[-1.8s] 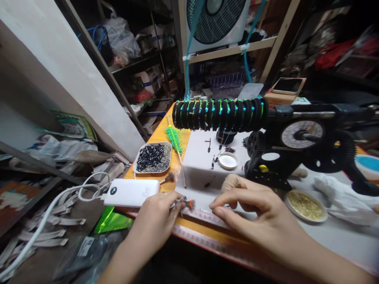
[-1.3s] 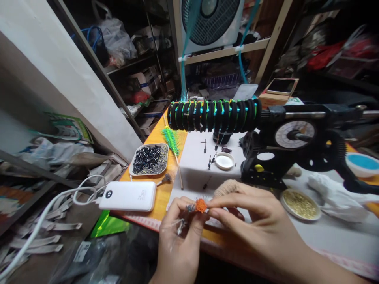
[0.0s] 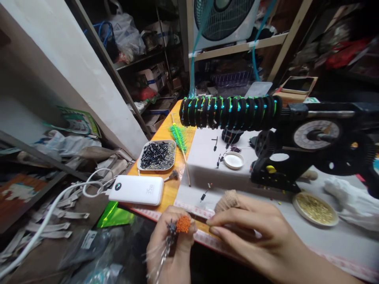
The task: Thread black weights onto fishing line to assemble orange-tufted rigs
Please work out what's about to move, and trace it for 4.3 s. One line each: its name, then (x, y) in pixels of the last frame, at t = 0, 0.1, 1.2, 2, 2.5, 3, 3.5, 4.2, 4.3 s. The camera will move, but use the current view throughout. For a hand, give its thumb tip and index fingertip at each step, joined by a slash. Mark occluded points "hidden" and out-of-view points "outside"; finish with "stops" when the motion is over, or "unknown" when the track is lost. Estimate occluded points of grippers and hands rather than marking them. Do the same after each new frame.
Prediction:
orange-tufted bundle of stoppers: (183, 225) (185, 229) (154, 202) (183, 208) (208, 213) stops
bundle of gray stoppers on wires: (172, 229) (173, 235) (143, 210) (189, 207) (190, 204) (206, 210) (212, 211) (210, 216) (213, 214)
small black weight: (203, 196) (210, 202) (169, 189) hidden hidden hidden hidden hidden hidden
left hand: (192, 217)/(190, 232) (190, 220)/(190, 236) (162, 201)/(161, 201) (211, 213)/(212, 223) (203, 213)/(198, 208) (207, 216)/(210, 230) (213, 217)/(217, 230) (208, 219)/(208, 233) (209, 220)/(211, 234)
right hand: (218, 223)/(211, 232) (218, 225)/(211, 235) (229, 210)/(225, 219) (219, 214)/(221, 221) (225, 210)/(221, 221) (226, 206)/(221, 218) (223, 213)/(218, 225) (227, 210)/(225, 222) (230, 208)/(228, 220)

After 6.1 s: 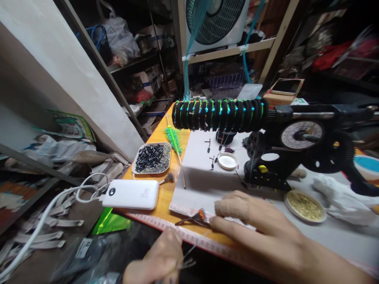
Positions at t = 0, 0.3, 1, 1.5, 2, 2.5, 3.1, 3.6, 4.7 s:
bundle of gray stoppers on wires: hidden hidden hidden (201, 218) (193, 222) (196, 227) (204, 227) hidden hidden
right hand: (228, 219)/(216, 221) (229, 233)/(204, 222) (227, 210)/(222, 220) (214, 216)/(210, 227) (223, 217)/(214, 226) (218, 231)/(209, 237) (215, 230)/(209, 236) (226, 218)/(222, 230) (220, 226)/(212, 240)

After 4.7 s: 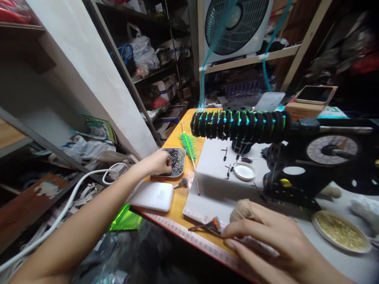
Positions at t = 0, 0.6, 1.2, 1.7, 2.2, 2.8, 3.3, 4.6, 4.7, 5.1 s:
bundle of gray stoppers on wires: hidden hidden hidden (181, 205) (201, 214) (200, 222) (201, 224) (200, 232) (198, 229) (195, 219)
small black weight: hidden (157, 150) (174, 170) (205, 207) (219, 226) (225, 235) (227, 236) (232, 237) (231, 237) (230, 231)
left hand: (175, 167)/(168, 168) (163, 154)/(159, 154) (167, 163)/(163, 163) (207, 207)/(200, 208) (226, 229)/(219, 230) (223, 234)/(224, 237) (222, 236)/(224, 238) (227, 236)/(227, 244) (224, 233)/(223, 242) (211, 228)/(211, 241)
right hand: (237, 236)/(229, 248) (236, 229)/(227, 243) (231, 232)/(223, 243) (227, 232)/(227, 229) (237, 232)/(238, 245) (232, 249)/(249, 256) (239, 253)/(253, 262) (229, 238)/(221, 241) (230, 237)/(223, 241) (241, 237)/(230, 235)

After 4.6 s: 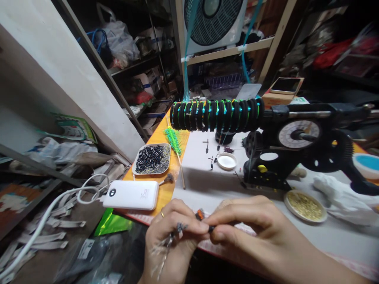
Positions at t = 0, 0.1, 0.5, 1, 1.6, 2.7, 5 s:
bundle of gray stoppers on wires: (179, 229) (178, 226) (177, 216) (183, 210) (197, 227) (186, 233) hidden
small black weight: (211, 229) (210, 230) (210, 223) (210, 215) hidden hidden (238, 212)
left hand: (206, 229)/(207, 237) (203, 226)/(203, 235) (192, 222)/(193, 235) (218, 218)/(214, 212) (215, 224)/(218, 211) (210, 228)/(212, 235) unknown
right hand: (209, 230)/(202, 235) (210, 229)/(203, 234) (221, 227)/(210, 228) (219, 218)/(213, 221) (217, 210)/(212, 221) (224, 218)/(213, 226) (243, 225)/(237, 217)

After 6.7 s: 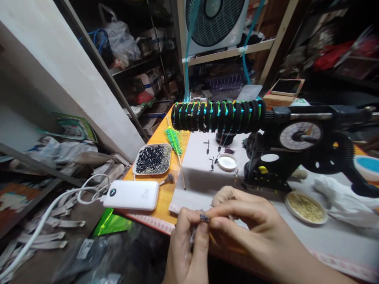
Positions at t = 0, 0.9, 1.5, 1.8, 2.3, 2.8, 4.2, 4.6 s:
bundle of gray stoppers on wires: (203, 218) (193, 217) (193, 216) (195, 216) (201, 214) (171, 214) (168, 229) (166, 221)
left hand: (201, 220)/(206, 232) (191, 223)/(197, 236) (190, 222)/(198, 236) (193, 221)/(201, 234) (199, 220)/(204, 230) (169, 211)/(169, 225) (186, 235)/(189, 243) (185, 224)/(192, 224)
right hand: (210, 216)/(205, 226) (215, 210)/(212, 223) (217, 208)/(214, 219) (219, 209)/(216, 218) (213, 220)/(206, 226) (224, 204)/(223, 219) (265, 165)/(243, 166) outside/(213, 268)

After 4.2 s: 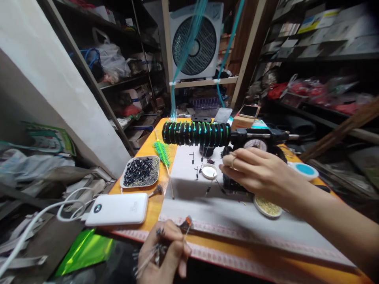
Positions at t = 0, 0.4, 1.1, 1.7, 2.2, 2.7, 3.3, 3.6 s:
orange-tufted bundle of stoppers: (187, 223) (187, 223) (187, 223) (184, 223) (197, 221) (191, 222) (183, 219) (180, 221)
bundle of gray stoppers on wires: (160, 234) (158, 227) (154, 243) (171, 223) (191, 223) (183, 220) (176, 219) (171, 232)
left hand: (177, 235)/(179, 245) (176, 227)/(182, 227) (178, 248)/(179, 256) (181, 222)/(183, 227) (194, 223)/(193, 234) (200, 217)/(193, 236) (194, 218)/(192, 234) (191, 222)/(188, 239)
right hand: (234, 170)/(220, 173) (213, 276)/(200, 268) (185, 262)/(180, 272) (199, 215)/(196, 226) (203, 213)/(198, 220) (205, 216)/(198, 219) (208, 212)/(203, 219) (207, 219)/(202, 225)

